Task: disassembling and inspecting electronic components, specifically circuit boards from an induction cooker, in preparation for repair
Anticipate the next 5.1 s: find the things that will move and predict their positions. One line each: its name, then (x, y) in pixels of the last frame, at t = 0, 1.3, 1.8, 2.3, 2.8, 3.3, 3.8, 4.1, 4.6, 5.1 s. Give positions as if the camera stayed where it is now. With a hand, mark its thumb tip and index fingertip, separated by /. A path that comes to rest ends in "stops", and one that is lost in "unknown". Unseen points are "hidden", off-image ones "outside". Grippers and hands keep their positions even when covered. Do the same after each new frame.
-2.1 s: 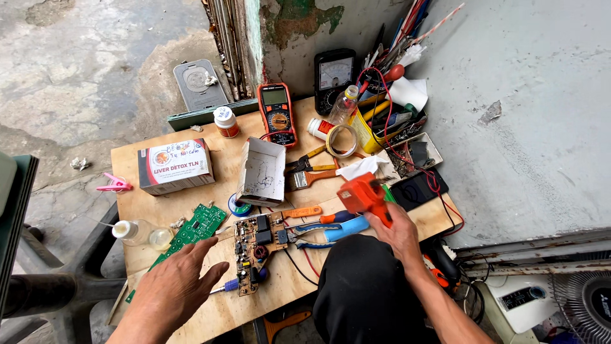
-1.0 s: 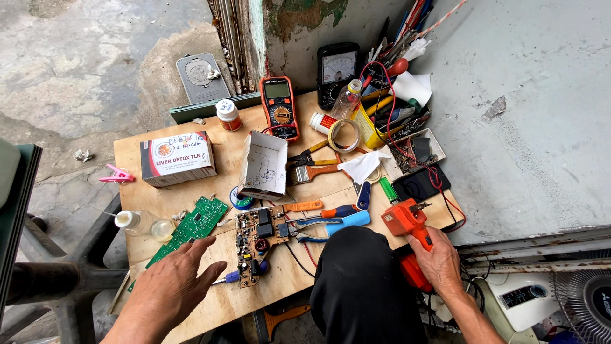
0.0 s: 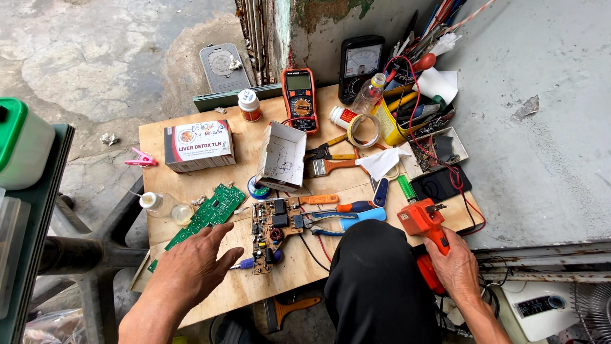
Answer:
open white cardboard box: (282, 156) (284, 154) (265, 158) (268, 159) (269, 157) (278, 154) (301, 141) (295, 130) (140, 73) (144, 101)
roll of masking tape: (364, 131) (364, 131) (364, 131) (372, 137) (443, 73) (421, 75) stops
orange-handled paintbrush: (327, 166) (325, 166) (338, 163) (332, 157) stops
yellow-handled wire stripper: (323, 151) (323, 151) (350, 153) (356, 153) stops
left hand: (241, 250)/(230, 228) (278, 171)/(261, 156) (244, 169)/(244, 179) (248, 170)/(248, 179) (252, 171)/(254, 183) (258, 166)/(261, 179) (280, 162)/(279, 157) (282, 146)/(268, 141) (128, 88)/(108, 87) (121, 112)/(119, 105)
right hand: (426, 240)/(436, 230) (338, 172)/(332, 158) (348, 175)/(355, 164) (367, 159)/(372, 152) (430, 95)/(429, 93) (433, 85)/(434, 72) (322, 155)/(326, 149) (318, 148)/(318, 135) (228, 162)/(225, 135) (232, 166)/(201, 127)

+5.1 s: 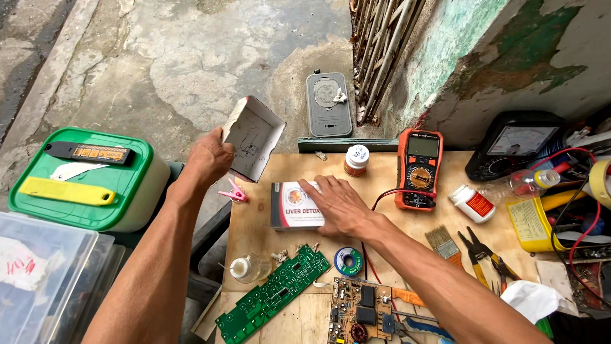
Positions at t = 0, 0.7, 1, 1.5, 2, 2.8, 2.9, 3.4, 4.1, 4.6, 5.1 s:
open white cardboard box: (253, 139) (273, 171) (274, 140) (222, 131) (162, 285) outside outside hidden hidden outside outside
Liver Detox carton: (300, 204) (321, 217) (311, 196) stops
long green and cream display circuit board: (273, 294) (273, 294) (273, 294) (273, 294) (273, 294) (273, 294) (273, 294) (273, 294) (269, 323) (352, 339) outside
left hand: (230, 146)/(228, 135) (244, 164)/(257, 151) (235, 143)/(246, 128) (168, 162)/(178, 146) (130, 330)/(111, 312) outside outside outside/(201, 340) outside/(228, 331) outside outside
right hand: (324, 227)/(301, 177) (347, 237)/(318, 192) (329, 225)/(312, 177) (378, 299)/(367, 252) (416, 305)/(410, 265) (415, 316)/(408, 277) (424, 326)/(418, 282) outside/(409, 304) outside/(438, 321) outside outside/(362, 328)

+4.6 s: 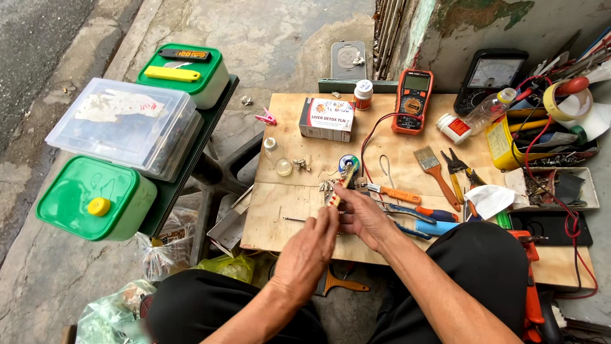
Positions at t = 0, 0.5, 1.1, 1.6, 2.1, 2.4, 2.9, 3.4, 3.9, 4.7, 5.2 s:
long green and cream display circuit board: (342, 188) (343, 221) (345, 231) (347, 233) (345, 232) (345, 233) (339, 238) (348, 233) (350, 226) (348, 224) (343, 221)
left hand: (305, 243)/(330, 204) (315, 229)/(316, 222) (332, 235)/(335, 226) (336, 235)/(337, 227) (332, 237)/(336, 229) (331, 237)/(336, 229) (333, 238)/(336, 230) (333, 239)/(337, 231) (339, 233)/(340, 227) (336, 230)/(336, 224) (333, 227)/(333, 221)
right hand: (338, 187)/(334, 196) (341, 224)/(355, 210) (349, 236)/(343, 220) (350, 231)/(348, 218) (342, 185)/(342, 181) (348, 184)/(348, 181) (310, 213)/(309, 213) (310, 142)/(317, 117) (370, 226)/(363, 226) (375, 241)/(369, 231) (380, 251)/(374, 237)

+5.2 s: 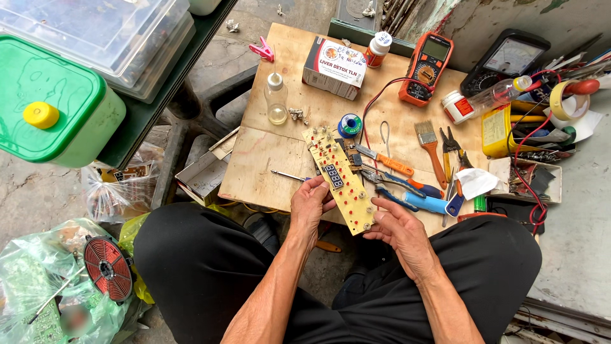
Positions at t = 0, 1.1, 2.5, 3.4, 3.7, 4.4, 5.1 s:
long green and cream display circuit board: (340, 180) (341, 179) (283, 177) (277, 171) stops
brown power circuit board: (352, 157) (352, 157) (336, 161) (334, 164) (333, 164) (347, 182) (348, 185)
blue-handled pliers: (392, 188) (392, 188) (392, 188) (420, 168) (413, 168) (419, 172) (419, 172)
orange and navy screwdriver: (424, 188) (424, 188) (424, 188) (437, 173) stops
light blue tool: (427, 203) (427, 203) (427, 203) (441, 198) stops
left hand: (328, 184)/(327, 178) (325, 183)/(324, 179) (284, 181)/(283, 182) (315, 192)/(310, 189) (319, 193)/(317, 191) (342, 212)/(336, 207) (335, 222)/(332, 211)
right hand: (379, 214)/(372, 200) (381, 210)/(368, 198) (319, 194)/(343, 184) (382, 175)/(388, 169) (385, 180)/(391, 182) (369, 175)/(366, 174) (371, 178)/(373, 172)

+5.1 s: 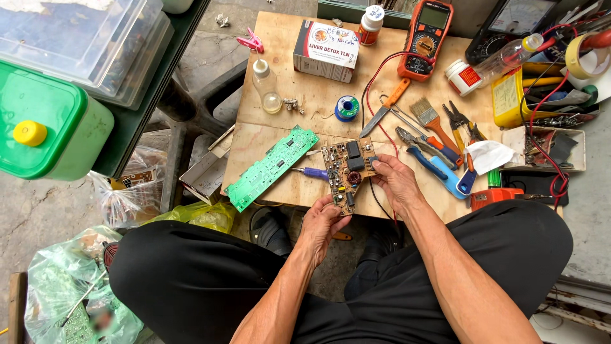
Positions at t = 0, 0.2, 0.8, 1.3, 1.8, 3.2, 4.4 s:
left hand: (338, 212)/(336, 200) (338, 213)/(338, 201) (333, 210)/(338, 200) (333, 204)/(337, 199) (335, 201)/(337, 200) (326, 186)/(324, 179) (319, 181)/(319, 176)

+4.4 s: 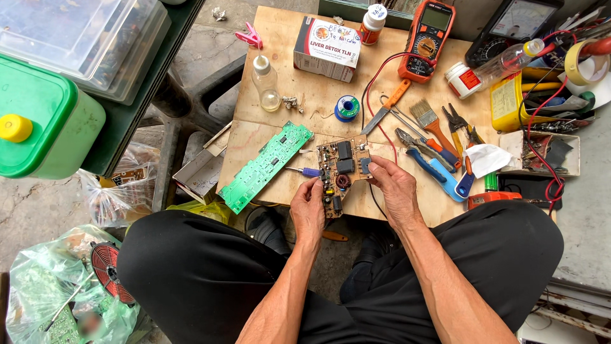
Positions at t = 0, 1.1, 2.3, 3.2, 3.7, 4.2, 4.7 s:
right hand: (371, 166)/(370, 157) (370, 170)/(366, 159) (369, 171)/(365, 163) (370, 170)/(367, 165) (361, 170)/(367, 160) stops

